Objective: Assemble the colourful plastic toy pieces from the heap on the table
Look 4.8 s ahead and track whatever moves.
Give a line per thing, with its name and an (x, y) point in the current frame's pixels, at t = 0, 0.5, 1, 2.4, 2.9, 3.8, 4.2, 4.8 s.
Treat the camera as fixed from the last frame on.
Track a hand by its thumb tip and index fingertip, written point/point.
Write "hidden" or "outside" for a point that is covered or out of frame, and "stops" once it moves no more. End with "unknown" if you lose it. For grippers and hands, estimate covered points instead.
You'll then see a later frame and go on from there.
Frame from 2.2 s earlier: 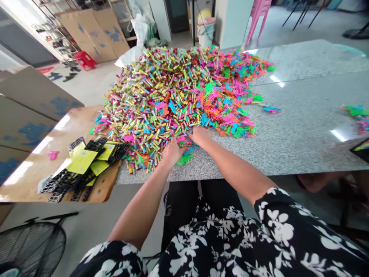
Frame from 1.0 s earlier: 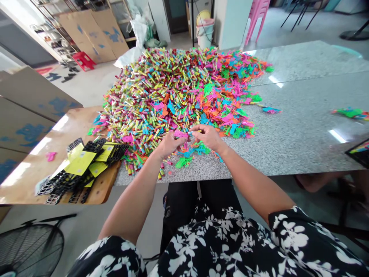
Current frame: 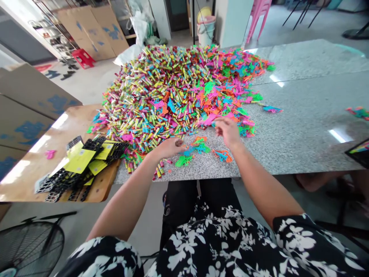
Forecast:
pink plastic toy gun: (209, 121) hidden hidden (311, 109) stops
blue and orange toy gun: hidden hidden hidden (189, 135) (195, 143) (295, 124) stops
shiny foil tube: hidden hidden (239, 107) (198, 139) (203, 145) (297, 117) stops
green plastic toy gun: (183, 161) (183, 161) (183, 161) (183, 161) (183, 161) (181, 152) (182, 146) (183, 138)
left hand: (188, 149)/(185, 144) (186, 153)/(186, 144) (190, 154)/(188, 147) (194, 140)/(188, 145) (203, 147)/(199, 152) (184, 155)/(179, 155) (187, 150)/(182, 153) (190, 143)/(186, 143)
right hand: (215, 122)/(212, 121) (193, 134)/(190, 134) (237, 112)/(237, 108) (200, 139)/(198, 139) (205, 145)/(205, 144) (187, 140)/(190, 139) (189, 139)/(191, 138) (193, 137)/(192, 136)

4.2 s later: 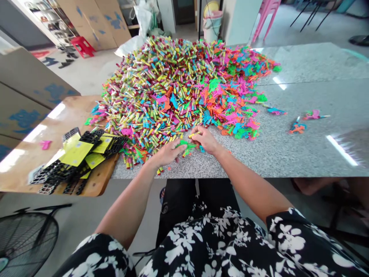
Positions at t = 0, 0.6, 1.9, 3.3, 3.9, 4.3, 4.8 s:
green plastic toy gun: (184, 144) (186, 136) (187, 138) (301, 115) stops
shiny foil tube: (193, 135) (195, 135) (200, 135) (290, 114) stops
green and orange toy gun: hidden hidden hidden (196, 146) (195, 140) (201, 142) (199, 139)
left hand: (189, 149)/(183, 151) (192, 141)/(188, 141) (193, 143)/(192, 145) (196, 150)/(192, 142) (199, 143)/(196, 140) (203, 148)/(199, 142) (207, 146)/(204, 143)
right hand: (191, 137)/(193, 136) (196, 136)/(195, 135) (199, 137)/(200, 138) (184, 126)/(184, 125) (205, 138)/(207, 138) (210, 139)/(210, 138) (212, 142)/(208, 139)

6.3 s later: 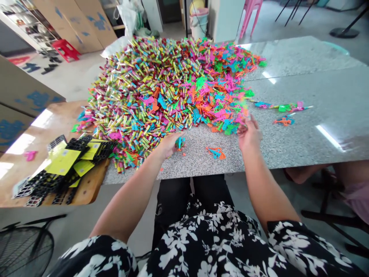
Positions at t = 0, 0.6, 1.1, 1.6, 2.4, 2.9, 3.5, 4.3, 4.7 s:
green and orange toy gun: (243, 104) (266, 115) stops
blue and green toy gun: (180, 142) (178, 141) (185, 144) (184, 147) (208, 155) (297, 120) stops
shiny foil tube: hidden (187, 129) (187, 135) (192, 140) (217, 150) hidden hidden hidden hidden
orange and blue toy gun: (216, 153) (216, 153) (216, 153) (216, 153) (217, 152) (218, 152) (178, 141) (186, 148) (187, 150)
shiny foil tube: hidden hidden hidden hidden hidden hidden (189, 126) (189, 136) (190, 140)
left hand: (185, 134)/(182, 138) (175, 140)/(177, 139) (183, 141)/(185, 140) (187, 141)/(186, 144) (215, 148)/(210, 151) (217, 156)/(212, 150) (184, 141)/(183, 140) (190, 146)/(187, 149) (190, 148)/(187, 150)
right hand: (240, 119)/(237, 116) (189, 129)/(190, 128) (189, 138)/(186, 136) (196, 143)/(190, 139) (221, 155)/(216, 150) (232, 126)/(229, 126) (186, 130)/(186, 128) (194, 139)/(189, 136) (194, 143)/(190, 138)

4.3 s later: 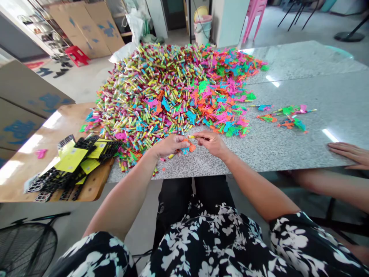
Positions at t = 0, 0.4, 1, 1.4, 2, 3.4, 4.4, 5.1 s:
orange and blue toy gun: (188, 148) (189, 149) (203, 154) (333, 121) stops
shiny foil tube: (191, 137) (192, 140) (208, 148) (258, 140) (336, 127) stops
orange plastic toy gun: hidden hidden hidden hidden hidden (157, 137) (177, 134) (267, 117)
left hand: (192, 147)/(189, 149) (192, 149)/(190, 150) (205, 149)/(205, 144) (249, 137)/(247, 120) (200, 135)/(206, 125) (169, 139)/(164, 141) (184, 138)/(183, 137) (181, 143)/(176, 141)
right hand: (196, 140)/(191, 137) (196, 143)/(192, 139) (215, 151)/(210, 148) (280, 128)/(283, 124) (233, 135)/(230, 134) (183, 136)/(185, 139) (187, 142)/(190, 142) (192, 131)/(191, 132)

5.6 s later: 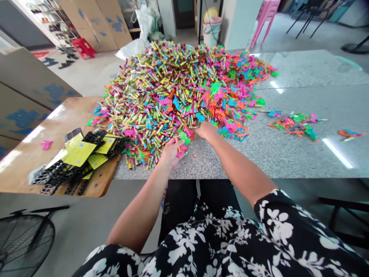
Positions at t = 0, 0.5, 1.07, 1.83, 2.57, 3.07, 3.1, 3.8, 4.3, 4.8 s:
green plastic toy gun: (184, 138) (191, 135) (192, 135) (198, 141) (206, 148) (206, 145) (207, 145) (220, 143) (279, 117) (279, 117)
shiny foil tube: (194, 128) (205, 135) (207, 140) (212, 142) (225, 139) (220, 148) (220, 148) (236, 142) (276, 125) (276, 125)
pink plastic toy gun: (180, 152) (189, 148) (190, 147) (196, 150) (206, 157) (205, 156) (205, 156) (204, 153) (182, 154) (181, 147)
left hand: (187, 140)/(183, 138) (193, 137)/(188, 135) (195, 136)/(189, 133) (198, 143)/(195, 141) (211, 152)/(207, 147) (210, 147)/(205, 142) (210, 147)/(205, 143) (206, 144)/(202, 140) (183, 143)/(180, 144) (179, 134)/(179, 136)
right hand: (193, 129)/(195, 129) (203, 134)/(202, 134) (201, 142)/(197, 138) (206, 147)/(204, 149) (218, 144)/(218, 144) (216, 150)/(215, 150) (216, 150)/(215, 150) (232, 140)/(234, 141) (200, 131)/(200, 130) (192, 146)/(191, 143)

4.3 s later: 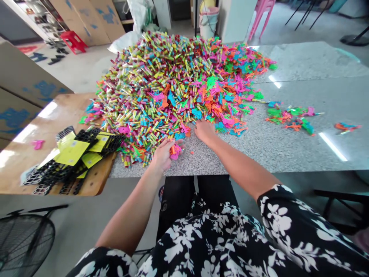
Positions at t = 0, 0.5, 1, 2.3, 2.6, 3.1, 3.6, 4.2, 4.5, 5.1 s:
pink plastic toy gun: (175, 152) (175, 144) (180, 139) (199, 137) (207, 143) (281, 126) stops
shiny foil tube: hidden (187, 140) (190, 143) (199, 147) (214, 147) hidden hidden hidden hidden hidden
orange and pink toy gun: hidden hidden hidden hidden hidden (186, 132) (175, 135) (185, 143) (186, 144) (201, 137)
shiny foil tube: hidden hidden hidden hidden hidden hidden (188, 124) (191, 137) (192, 137) (213, 135)
left hand: (178, 141)/(175, 141) (174, 131)/(174, 133) (178, 129)/(177, 131) (190, 131)/(191, 133) (203, 134)/(205, 138) (187, 135)/(188, 129) (181, 138)/(179, 138) (191, 150)/(185, 148) (191, 150)/(184, 149) (191, 148)/(187, 143)
right hand: (196, 128)/(195, 127) (187, 143)/(186, 140) (190, 145)/(186, 142) (195, 149)/(192, 142) (213, 151)/(209, 146) (208, 122)/(203, 122) (187, 121)/(187, 124) (188, 138)/(187, 137) (190, 139)/(187, 138) (211, 136)/(210, 134)

